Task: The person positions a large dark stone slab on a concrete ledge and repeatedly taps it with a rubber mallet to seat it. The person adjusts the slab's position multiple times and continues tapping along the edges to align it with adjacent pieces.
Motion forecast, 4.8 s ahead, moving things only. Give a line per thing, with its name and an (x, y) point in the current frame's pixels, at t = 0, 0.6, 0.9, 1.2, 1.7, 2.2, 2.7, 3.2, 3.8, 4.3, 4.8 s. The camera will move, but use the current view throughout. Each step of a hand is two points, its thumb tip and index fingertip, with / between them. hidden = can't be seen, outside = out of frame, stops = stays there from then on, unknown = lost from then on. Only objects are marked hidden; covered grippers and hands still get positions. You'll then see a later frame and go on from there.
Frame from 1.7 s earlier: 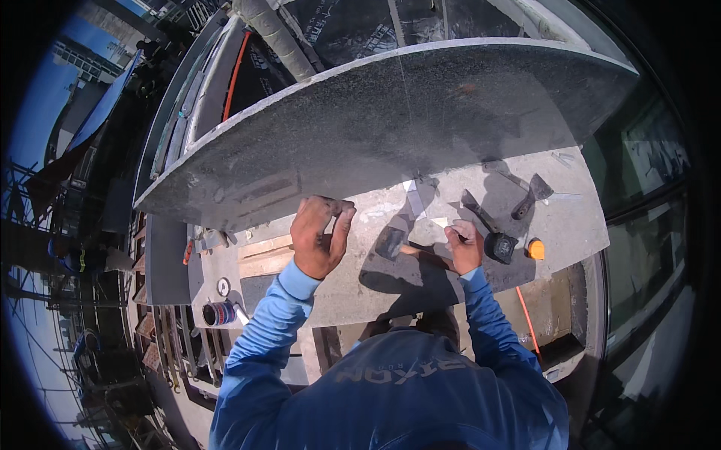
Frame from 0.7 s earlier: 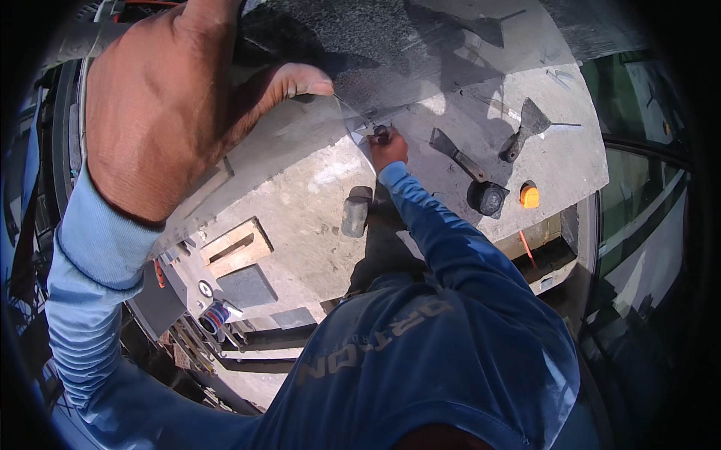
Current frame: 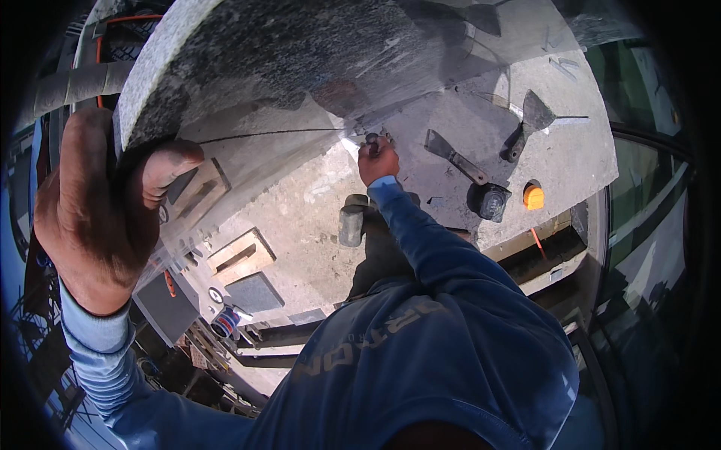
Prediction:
thin metal utility knife: (496, 101) (496, 101) (496, 101) (496, 101) (487, 96) (358, 207) (300, 212) (295, 203) (293, 200) stops
small dark glue bottle: (373, 143) (367, 144) (377, 143) (411, 157) (496, 100) (473, 120) (448, 141) (421, 164) (383, 141) (384, 132) (374, 142)
large dark granite slab: (242, 169) (234, 171) (208, 163) stops
left hand: (175, 158)/(125, 107) (171, 145)/(122, 108) (247, 253)/(211, 238) (344, 260)/(336, 252) (329, 236)/(320, 229) (388, 206)/(381, 193) (321, 220)/(326, 219) (312, 205)/(319, 202) (306, 205)/(314, 205) stops
right hand: (366, 147)/(371, 142) (362, 148)/(369, 140) (370, 146)/(377, 139) (402, 154)/(411, 145) (496, 109)/(498, 90) (402, 187)/(393, 183) (397, 196)/(395, 179) (411, 170)/(414, 154) (377, 144)/(381, 134) (375, 142)/(379, 137) (367, 142)/(371, 137)

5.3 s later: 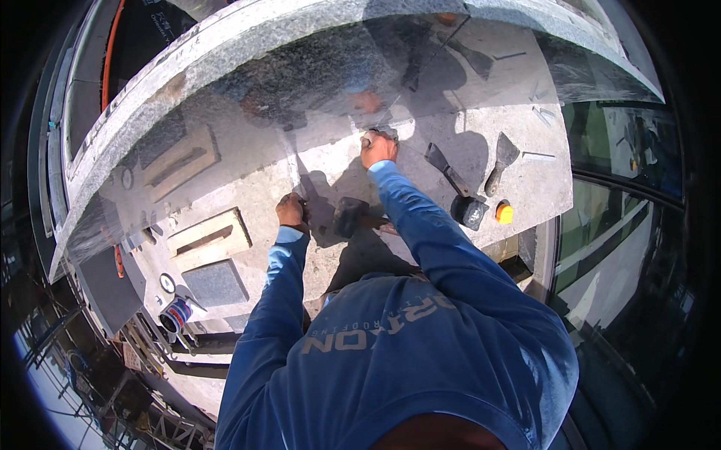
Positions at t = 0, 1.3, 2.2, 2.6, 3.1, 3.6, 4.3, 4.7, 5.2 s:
rubber mallet with wooden handle: (365, 220) (365, 220) (374, 225) (376, 218) (384, 207) (388, 190) (380, 157) (374, 152) (383, 148)
thin metal utility knife: (294, 175) (314, 236) stops
large dark granite slab: (220, 126) (220, 126) (269, 158) (289, 149) (303, 134) (304, 133) (302, 143) (303, 130) (300, 134)
left hand: (293, 194)/(302, 197) (245, 204)/(225, 191) (415, 43)/outside (422, 40)/outside (399, 48)/outside (388, 47)/outside (399, 51)/outside (402, 49)/outside (400, 51)/outside
right hand: (362, 140)/(368, 136) (411, 200)/(415, 185) (388, 226)/(393, 206) (386, 223)/(389, 206) (393, 204)/(396, 181) (391, 191)/(394, 165) (384, 163)/(396, 143) (377, 158)/(391, 139) (386, 153)/(401, 136)

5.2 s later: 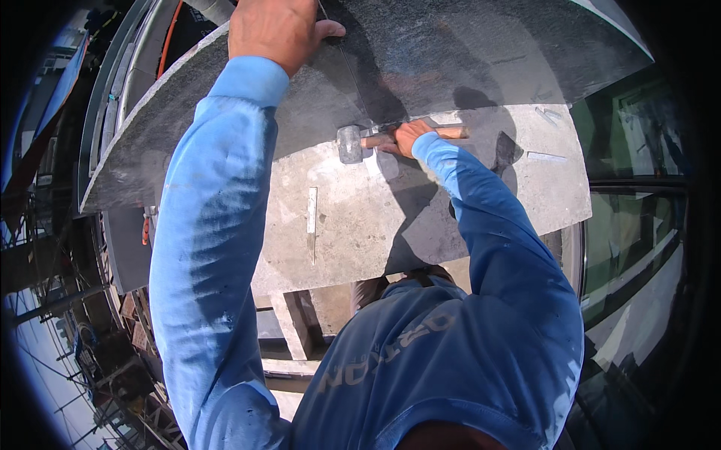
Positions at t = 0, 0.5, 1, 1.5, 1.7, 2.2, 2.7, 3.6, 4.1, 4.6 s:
rubber mallet with wooden handle: (377, 141) (378, 142) (378, 144) (372, 144) (393, 172) (397, 166) (397, 146) (395, 166) (391, 141) (388, 134)
large dark granite slab: (287, 107) (292, 112) (298, 110) (297, 103) (306, 109) (309, 107) (297, 109) (305, 110) hidden hidden
left hand: (330, 31)/outside (333, 28)/outside (335, 31)/outside (332, 32)/outside (337, 31)/outside (339, 26)/outside (335, 27)/outside (342, 20)/outside unknown
right hand: (383, 148)/(402, 136) (383, 151)/(401, 138) (382, 152)/(400, 139) (376, 152)/(394, 137) (397, 164)/(409, 145) (404, 165)/(411, 142) (407, 155)/(415, 134) (396, 159)/(411, 141) (395, 160)/(409, 138) (391, 144)/(408, 128)

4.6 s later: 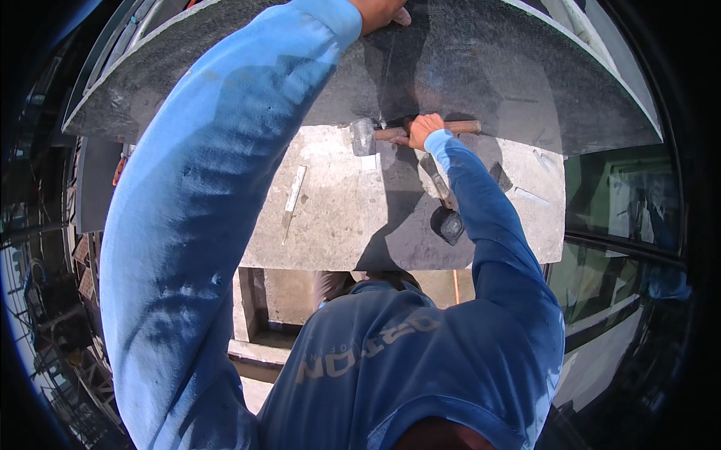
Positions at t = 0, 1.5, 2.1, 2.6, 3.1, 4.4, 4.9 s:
rubber mallet with wooden handle: (391, 134) (388, 131) (384, 140) (387, 150) (393, 162) (378, 159) (376, 164)
right hand: (392, 143)/(412, 133) (389, 141)/(410, 130) (387, 150)/(404, 131) (387, 156)/(405, 138) (390, 154)/(408, 137) (380, 164)/(399, 151) (379, 167)/(398, 149)

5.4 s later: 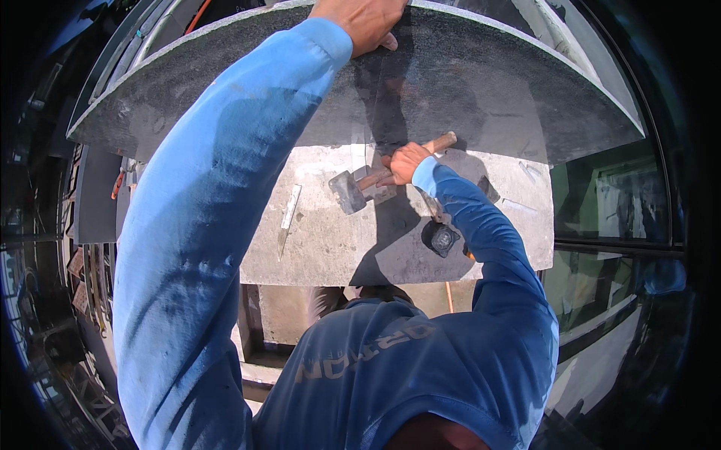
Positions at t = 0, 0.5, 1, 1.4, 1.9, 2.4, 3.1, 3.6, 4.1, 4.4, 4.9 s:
rubber mallet with wooden handle: (375, 178) (380, 143) (368, 203) (379, 206) (379, 206) (371, 199) (390, 205) (335, 162) (352, 162) (364, 207) (369, 201)
large dark granite slab: (191, 84) (317, 101) (314, 106) (286, 105) (274, 102) (240, 75) (277, 73) (256, 76) (261, 76) (251, 76) (254, 72)
left hand: (409, 12)/outside (402, 14)/outside (384, 39)/outside (383, 29)/outside (394, 31)/outside (350, 74)/(365, 46) (219, 86)/(187, 65) (227, 89)/(206, 65) (230, 89)/(212, 67) (232, 91)/(220, 71) (239, 95)/(231, 76)
right hand: (377, 171)/(395, 156) (382, 154)/(406, 148) (369, 206)/(386, 199) (350, 109)/(385, 111) (346, 118)/(374, 127) (366, 209)/(385, 199) (379, 203)/(375, 205) (312, 158)/(314, 162) (331, 158)/(338, 161) (350, 184)/(351, 185) (348, 176)/(351, 179)

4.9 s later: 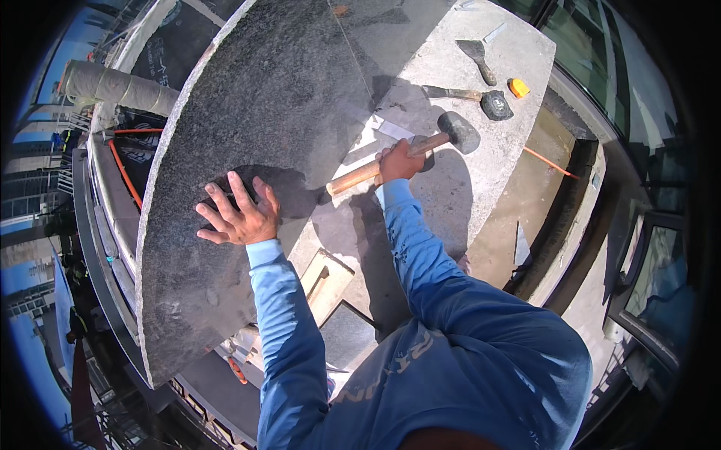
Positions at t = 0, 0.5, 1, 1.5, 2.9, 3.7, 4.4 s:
rubber mallet with wooden handle: (425, 145) (421, 156) (414, 149) (393, 150) (380, 160) (373, 172) (436, 240)
large dark granite slab: (242, 152) (240, 155) (246, 146) (251, 145) (194, 314) (181, 364) (200, 364)
left hand: (253, 183)/(229, 174) (257, 183)/(233, 172) (257, 183)/(233, 172) (257, 183)/(236, 172) (229, 262)/(196, 274) (165, 355)/(170, 362) (170, 374)/(168, 373)
right hand: (396, 141)/(399, 143) (396, 147)/(400, 149) (396, 142)/(398, 143) (375, 153)/(380, 155) (370, 192)/(376, 191) (353, 201)/(362, 208) (348, 208)/(355, 216)

